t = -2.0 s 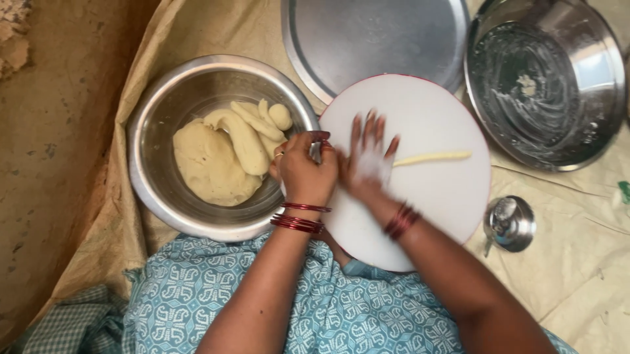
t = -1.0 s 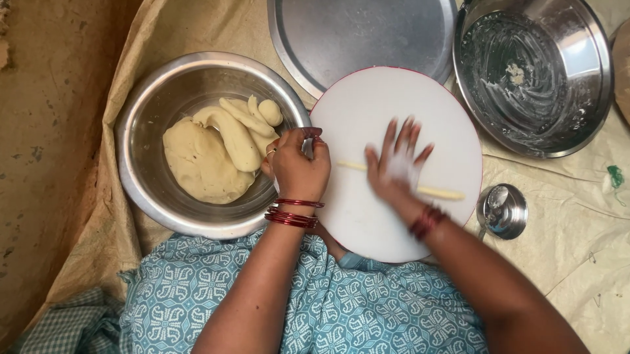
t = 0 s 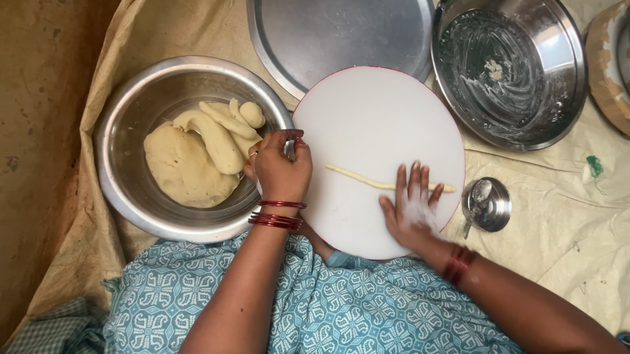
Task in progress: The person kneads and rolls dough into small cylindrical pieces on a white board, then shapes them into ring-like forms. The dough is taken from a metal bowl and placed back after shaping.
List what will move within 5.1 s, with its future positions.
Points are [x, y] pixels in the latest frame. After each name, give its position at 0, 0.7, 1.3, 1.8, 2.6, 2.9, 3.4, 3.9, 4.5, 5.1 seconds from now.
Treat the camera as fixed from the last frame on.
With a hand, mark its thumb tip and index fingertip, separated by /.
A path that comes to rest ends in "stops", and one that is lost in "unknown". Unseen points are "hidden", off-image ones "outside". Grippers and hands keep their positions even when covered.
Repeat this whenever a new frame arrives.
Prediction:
thin dough rope: [390, 186] [391, 153] [387, 184] [369, 177] [396, 145] [352, 172] [365, 180] stops
short thick dough strip: hidden hidden hidden hidden hidden [416, 140] [405, 145] [424, 137] [431, 131] [431, 131]
left hand: [301, 144]/[299, 137] [304, 150]/[304, 142] [324, 165]/[321, 156] [356, 168]/[352, 165] [357, 75]/[360, 73] [317, 134]/[322, 131] [321, 112]/[307, 87] [272, 96]/[270, 94] [280, 111]/[272, 107] [280, 110]/[272, 107]
right hand: [381, 198]/[405, 165] [382, 130]/[405, 100] [436, 161]/[449, 148] [364, 182]/[363, 162] [388, 130]/[365, 113] [370, 156]/[356, 146] [403, 141]/[415, 142] [418, 129]/[427, 126] [400, 142]/[406, 125] [404, 178]/[401, 149]

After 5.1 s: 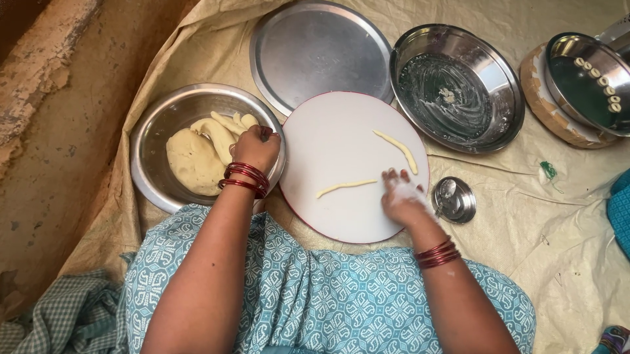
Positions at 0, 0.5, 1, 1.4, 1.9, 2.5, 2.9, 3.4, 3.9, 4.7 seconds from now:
left hand: [276, 135]/[270, 135] [275, 137]/[267, 135] [272, 136]/[266, 135] [273, 139]/[264, 136] [273, 140]/[265, 138] [273, 141]/[264, 139] [274, 142]/[265, 140] [273, 141]/[264, 138] [274, 142]/[265, 138] [293, 135]/[284, 130]
right hand: [386, 193]/[382, 170] [340, 189]/[356, 161] [338, 191]/[354, 163] [329, 220]/[347, 190] [325, 217]/[344, 190] [325, 217]/[344, 189] [320, 196]/[332, 167] [317, 198]/[334, 169] [316, 224]/[334, 195] [320, 232]/[334, 198]

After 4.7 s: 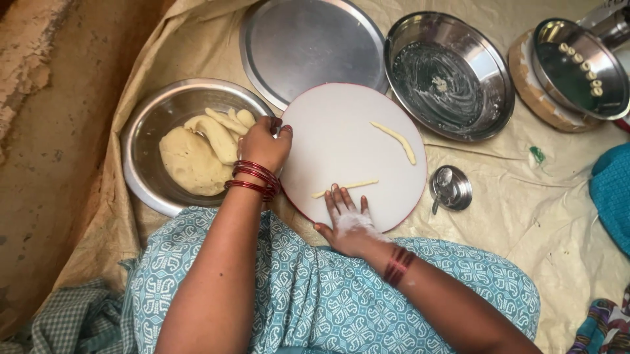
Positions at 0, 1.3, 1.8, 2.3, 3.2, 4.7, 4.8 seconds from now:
thin dough rope: [345, 187] [337, 169] [336, 178] [334, 176] [332, 162] [339, 181] [341, 184]
left hand: [288, 129]/[277, 124] [291, 127]/[280, 122] [293, 127]/[282, 122] [295, 126]/[284, 121] [304, 146]/[294, 139] [313, 138]/[301, 132] [313, 133]/[302, 128]
right hand: [317, 225]/[329, 191] [298, 192]/[309, 159] [303, 214]/[309, 178] [312, 199]/[315, 164] [314, 130]/[337, 107] [311, 201]/[319, 159] [320, 184]/[330, 151]

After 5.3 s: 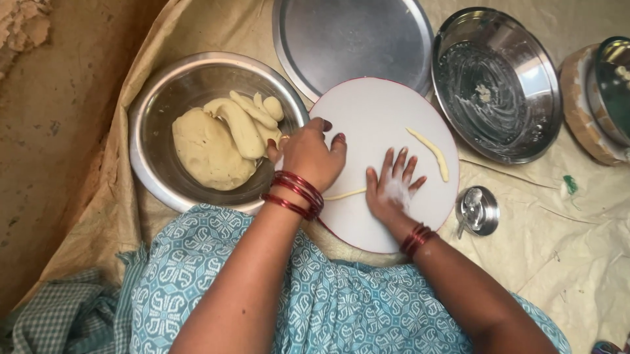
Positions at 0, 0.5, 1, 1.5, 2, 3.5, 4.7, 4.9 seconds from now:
thin dough rope: [364, 191] [359, 177] [365, 196] [365, 173] [371, 206] [369, 208] [371, 203] [372, 196]
left hand: [340, 140]/[327, 131] [334, 143]/[321, 133] [332, 142]/[318, 131] [328, 149]/[313, 141] [329, 144]/[315, 135] [326, 144]/[311, 134] [329, 142]/[314, 133] [331, 144]/[316, 132]
right hand: [367, 170]/[393, 148] [359, 150]/[381, 124] [421, 162]/[438, 131] [368, 129]/[386, 103] [436, 173]/[449, 146] [387, 193]/[395, 165] [326, 203]/[334, 167] [319, 185]/[328, 146]

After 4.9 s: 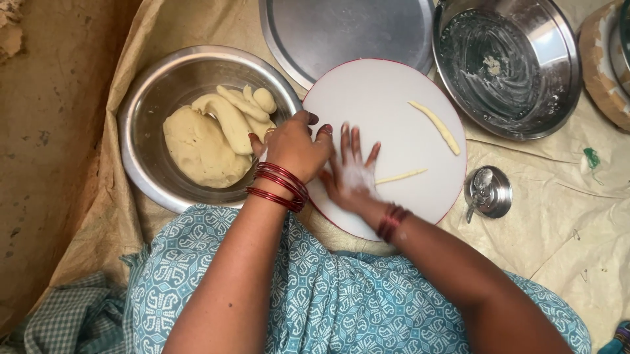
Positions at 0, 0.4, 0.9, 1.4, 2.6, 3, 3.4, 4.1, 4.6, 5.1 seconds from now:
thin dough rope: [375, 182] [373, 178] [369, 184] [361, 174] [362, 171] [362, 172] [362, 170] [365, 171] stops
left hand: [328, 131]/[313, 120] [326, 129]/[311, 120] [327, 138]/[318, 135] [317, 178]/[318, 168] [324, 171]/[314, 164] [326, 181]/[317, 169] [320, 171]/[314, 164] [326, 172]/[329, 167] [328, 176]/[331, 171] [332, 179]/[334, 172]
right hand: [322, 173]/[328, 133] [321, 173]/[328, 132] [485, 139]/[479, 124] [396, 147]/[392, 139] [338, 190]/[350, 185] [320, 201]/[330, 189] [337, 194]/[342, 187] [333, 201]/[340, 188] [345, 187]/[347, 178] [345, 184]/[348, 176]

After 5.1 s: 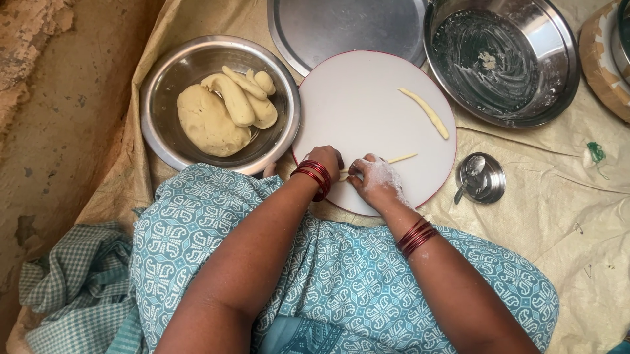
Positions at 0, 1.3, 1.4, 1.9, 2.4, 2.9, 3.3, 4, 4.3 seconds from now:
left hand: [337, 175]/[341, 168] [349, 174]/[342, 174] [349, 173]/[342, 174] [348, 170]/[344, 174] [345, 169]/[339, 173] [357, 143]/[356, 141] [356, 139]/[360, 134] [357, 135]/[360, 135] [359, 131]/[363, 133]
right hand: [349, 179]/[353, 173] [350, 175]/[352, 169] [351, 175]/[351, 169] [348, 175]/[350, 165] [348, 173]/[351, 166] [369, 146]/[367, 138] [375, 142]/[374, 129] [375, 158]/[365, 125] [372, 146]/[379, 124]

